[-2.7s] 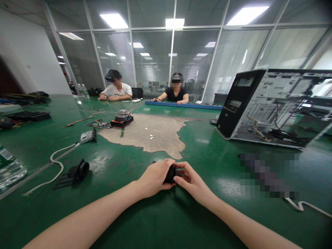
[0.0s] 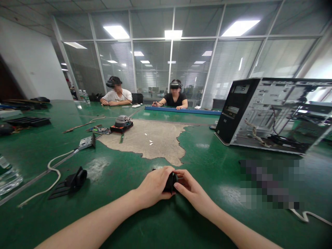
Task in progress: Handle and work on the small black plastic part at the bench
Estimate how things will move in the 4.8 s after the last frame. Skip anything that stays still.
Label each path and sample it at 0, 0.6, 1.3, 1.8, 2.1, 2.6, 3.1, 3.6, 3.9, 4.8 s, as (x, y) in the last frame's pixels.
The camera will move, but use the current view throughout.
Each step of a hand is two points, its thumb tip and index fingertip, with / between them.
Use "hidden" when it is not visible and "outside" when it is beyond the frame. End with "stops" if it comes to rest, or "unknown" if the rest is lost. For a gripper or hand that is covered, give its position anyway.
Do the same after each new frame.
black plastic ring nut: (175, 181) (175, 182) (182, 177) (173, 180) stops
right hand: (175, 184)/(174, 176) (174, 188)/(175, 178) (180, 180)/(184, 174) (172, 184)/(174, 178) (173, 187)/(172, 179) (174, 185)/(172, 179) (174, 184)/(174, 178) (174, 187)/(173, 179) (175, 184)/(174, 176) (174, 186)/(175, 179)

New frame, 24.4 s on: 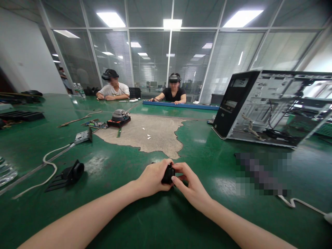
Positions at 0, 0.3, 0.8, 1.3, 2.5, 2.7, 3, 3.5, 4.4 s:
black plastic threaded housing: (167, 174) (166, 173) (167, 174) (167, 175) (167, 175) (167, 175) (167, 175) (168, 175) (166, 184)
black plastic ring nut: (173, 173) (172, 171) (173, 172) (173, 172) (173, 173) (173, 172) (173, 172) (183, 171) (172, 180)
left hand: (170, 184)/(174, 165) (171, 182)/(173, 162) (171, 184)/(173, 165) (171, 184)/(174, 167) (170, 185)/(174, 167) (172, 183)/(174, 166) (171, 184)/(175, 166) (172, 185)/(175, 166) (173, 190)/(176, 176)
right hand: (174, 178)/(171, 171) (173, 175)/(171, 167) (173, 176)/(171, 168) (173, 176)/(172, 167) (174, 178)/(172, 172) (174, 175)/(174, 171) (173, 177)/(172, 171) (183, 165)/(185, 164) (170, 178)/(171, 178)

